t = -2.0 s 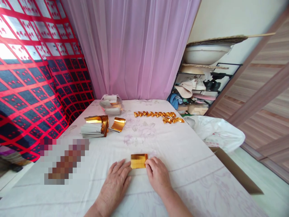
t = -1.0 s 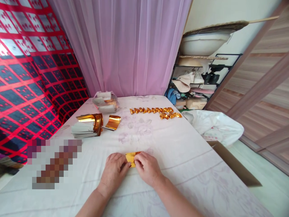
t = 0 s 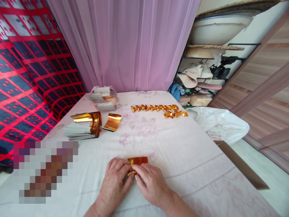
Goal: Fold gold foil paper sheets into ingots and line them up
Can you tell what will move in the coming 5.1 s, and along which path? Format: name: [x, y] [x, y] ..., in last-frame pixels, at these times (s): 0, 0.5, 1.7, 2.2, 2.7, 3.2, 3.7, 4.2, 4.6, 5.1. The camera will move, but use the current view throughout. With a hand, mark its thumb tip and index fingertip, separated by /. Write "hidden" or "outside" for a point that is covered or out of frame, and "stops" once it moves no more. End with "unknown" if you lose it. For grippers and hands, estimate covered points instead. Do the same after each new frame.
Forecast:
left hand: [132, 172]/[133, 170] [131, 171]/[135, 171] [137, 181]/[141, 181] [137, 180]/[141, 181] [137, 180]/[142, 181] [137, 180]/[140, 181] [137, 180]/[139, 181] [137, 180]/[139, 180] [137, 180]/[141, 177] [136, 181]/[142, 177]
right hand: [138, 175]/[132, 170] [138, 174]/[132, 167] [141, 170]/[133, 162] [142, 169]/[133, 163] [142, 170]/[132, 163] [143, 167]/[135, 161] [144, 166]/[138, 158] [145, 167]/[139, 158] [149, 164]/[144, 155] [149, 169]/[142, 157]

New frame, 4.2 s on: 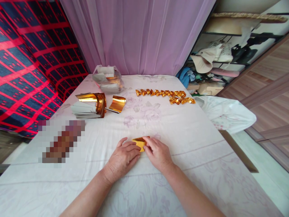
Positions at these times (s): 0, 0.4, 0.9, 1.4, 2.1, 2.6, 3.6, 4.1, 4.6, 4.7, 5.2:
left hand: [139, 155]/[141, 155] [139, 155]/[143, 154] [138, 156]/[143, 154] [135, 156]/[139, 154] [133, 157]/[136, 156] [133, 156]/[136, 156] [133, 155]/[136, 155] [131, 150]/[131, 142] [131, 150]/[132, 147] stops
right hand: [146, 146]/[142, 138] [151, 144]/[146, 136] [151, 148]/[145, 138] [153, 147]/[145, 139] [147, 148]/[149, 149] [146, 149]/[149, 148] [151, 150]/[149, 147] stops

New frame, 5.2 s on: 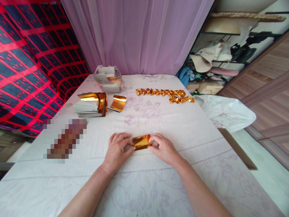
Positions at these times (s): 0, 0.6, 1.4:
right hand: [152, 147]/[150, 144] [153, 145]/[150, 137] [153, 146]/[150, 141]

